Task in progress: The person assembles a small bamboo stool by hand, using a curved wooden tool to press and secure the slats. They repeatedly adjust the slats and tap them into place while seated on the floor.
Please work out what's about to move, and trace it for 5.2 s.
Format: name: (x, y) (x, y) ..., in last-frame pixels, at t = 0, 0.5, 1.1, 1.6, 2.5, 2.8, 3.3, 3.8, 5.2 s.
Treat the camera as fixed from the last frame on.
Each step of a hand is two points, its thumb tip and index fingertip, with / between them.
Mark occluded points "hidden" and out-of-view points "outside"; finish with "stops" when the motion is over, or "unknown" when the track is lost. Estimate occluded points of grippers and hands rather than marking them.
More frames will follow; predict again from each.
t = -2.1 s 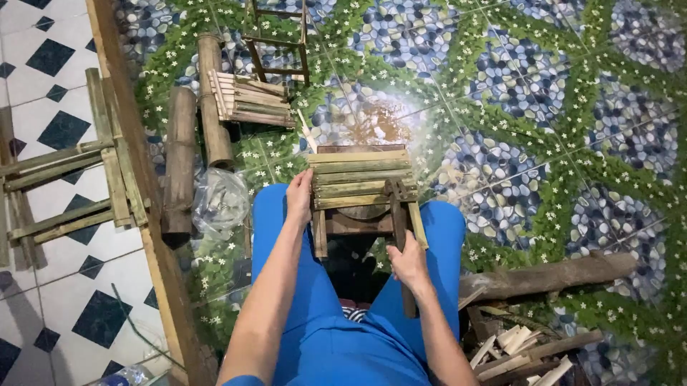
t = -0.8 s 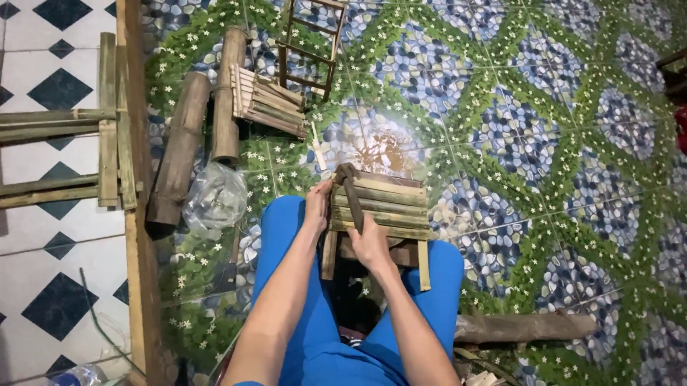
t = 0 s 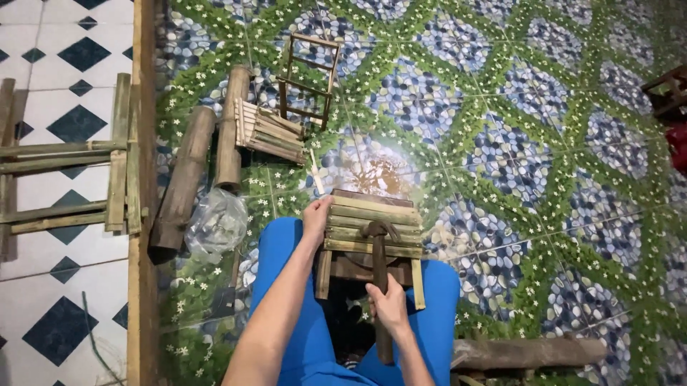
hammer with dark wooden handle: (380, 273) (383, 278) (383, 280) (383, 279) (355, 274) (351, 271) (356, 265) (353, 263) (353, 241)
left hand: (331, 198)/(326, 212) (334, 217)/(329, 218) (330, 220)/(327, 223) (335, 232)/(329, 229) (337, 247)/(339, 247) (332, 251)/(339, 247) (327, 231)/(326, 226) (322, 231)/(327, 229) (321, 209)/(322, 205)
right hand: (369, 284)/(373, 288) (370, 286)/(370, 284) (370, 287)/(371, 283) (369, 286)/(372, 283) (348, 291)/(353, 284) (348, 289)/(350, 278) (350, 285)/(359, 269) (347, 284)/(354, 271) (346, 259)/(354, 247)

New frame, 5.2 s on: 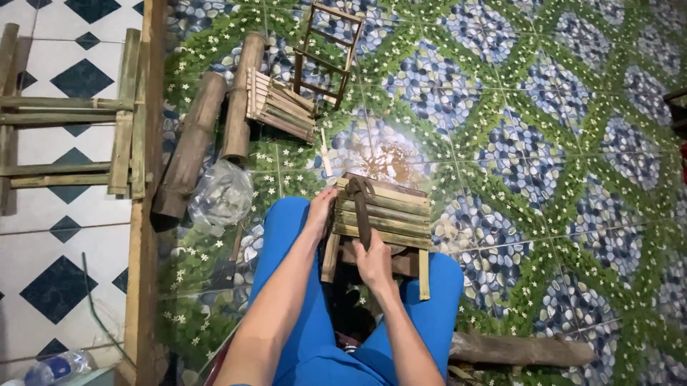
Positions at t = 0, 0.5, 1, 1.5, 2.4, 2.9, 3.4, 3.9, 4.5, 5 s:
hammer with dark wooden handle: (364, 225) (360, 217) (361, 251) (364, 259) (422, 275) (435, 278) (436, 271) (437, 261) (435, 250) (440, 240)
left hand: (330, 190)/(332, 187) (328, 194)/(331, 188) (336, 195)/(335, 195) (334, 207)/(333, 205) (363, 206)/(357, 189) (410, 221)/(402, 196) stops
right hand: (357, 243)/(364, 232) (354, 232)/(360, 225) (356, 268)/(366, 257) (356, 278)/(364, 265) (407, 291)/(417, 280) (425, 292)/(429, 286) (426, 285)/(431, 280) (424, 278)/(431, 270) (421, 264)/(427, 258) (424, 251)/(432, 244)

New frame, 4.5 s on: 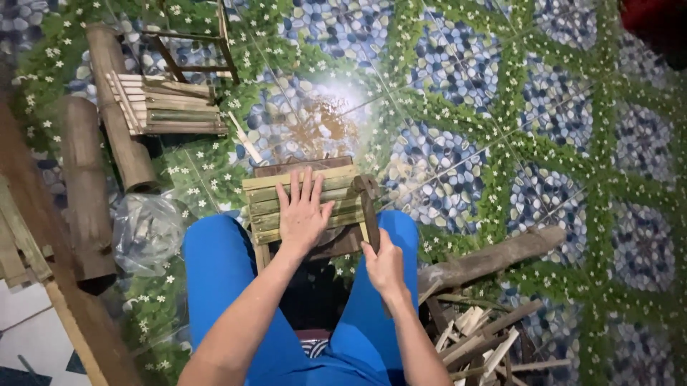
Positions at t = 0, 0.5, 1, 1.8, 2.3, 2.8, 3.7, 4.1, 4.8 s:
hammer with dark wooden handle: (371, 225) (372, 214) (371, 209) (360, 244) stops
green bamboo slatted stool panel with two legs: (304, 206) (304, 207) (305, 206) (307, 199) (307, 201) (313, 194) (311, 193) (312, 195) (306, 202)
left hand: (335, 203)/(320, 177) (335, 203)/(320, 178) (336, 203)/(320, 177) (233, 178)/(228, 173) (245, 178)/(252, 179) (252, 174)/(257, 175) (249, 183)/(259, 187) (253, 183)/(258, 183) (254, 211)/(250, 207)
right hand: (361, 246)/(367, 235) (359, 233)/(366, 221) (361, 225)/(366, 213) (351, 257)/(358, 244) (352, 258)/(359, 241) (351, 258)/(357, 254) (351, 256)/(356, 255) (348, 258)/(356, 258) (348, 258)/(357, 243)

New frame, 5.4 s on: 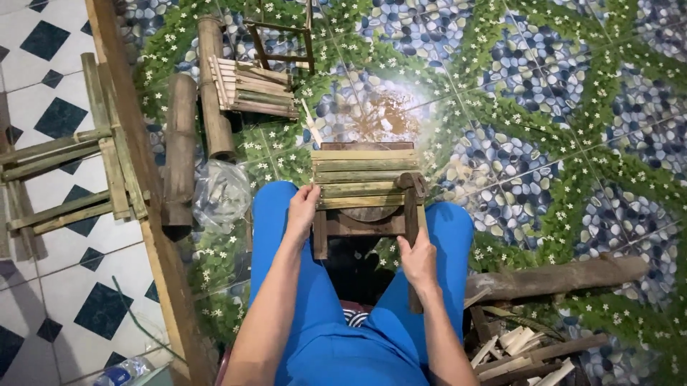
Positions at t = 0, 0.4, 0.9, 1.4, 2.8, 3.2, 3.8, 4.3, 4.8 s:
left hand: (317, 190)/(319, 190) (321, 200)/(322, 201) (323, 196)/(324, 197) (324, 199)/(324, 199) (321, 199)/(319, 207) (321, 191)/(312, 189) (318, 191)/(317, 197) (317, 184)/(316, 194) (317, 179)/(318, 182)

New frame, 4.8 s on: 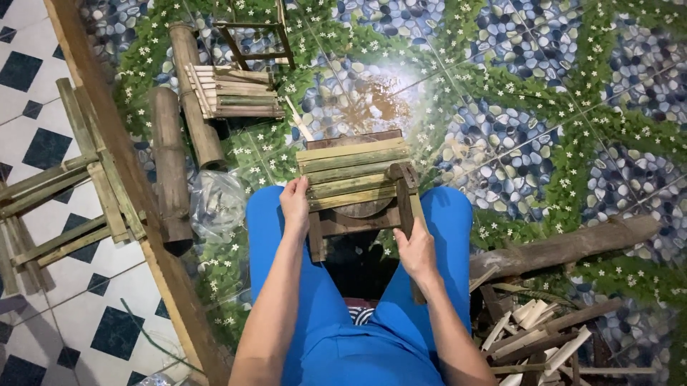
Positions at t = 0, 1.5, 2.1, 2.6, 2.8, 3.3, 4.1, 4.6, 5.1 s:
hammer with dark wooden handle: (406, 216) (407, 216) (406, 216) (407, 216) (408, 217) (409, 218) (353, 237) (351, 237) (346, 231)
left hand: (306, 179)/(308, 182) (305, 164)/(306, 167) (302, 170)/(305, 177) (312, 197)/(309, 199) (318, 203)/(317, 205) (315, 205)/(319, 207) (331, 216)/(326, 203) (325, 216)/(323, 203) (326, 212)/(323, 204)
right hand: (398, 229)/(414, 220) (400, 229)/(412, 218) (403, 229)/(412, 218) (402, 229)/(413, 219) (402, 229)/(414, 221) (402, 227)/(408, 228) (352, 256)/(352, 245) (349, 258)/(355, 239) (346, 251)/(353, 235)

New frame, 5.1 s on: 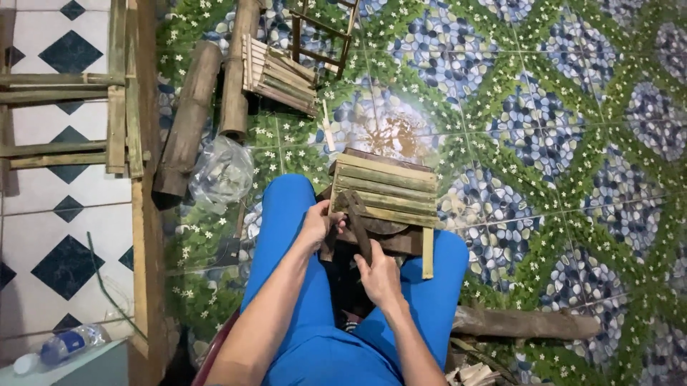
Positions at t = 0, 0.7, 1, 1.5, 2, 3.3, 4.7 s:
hammer with dark wooden handle: (362, 238) (377, 246) (372, 235) (363, 230) (376, 233) (363, 206) (435, 231)
left hand: (344, 215)/(343, 207) (346, 212)/(336, 196) (351, 208)/(345, 191) (350, 207)/(345, 194) (350, 200)/(347, 182) (348, 185)/(343, 168) (389, 182)/(385, 153)
right hand: (357, 256)/(365, 244) (368, 260)/(371, 253) (364, 254)/(370, 242) (357, 248)/(364, 237) (367, 250)/(372, 240) (356, 228)/(363, 218) (424, 243)/(426, 240)

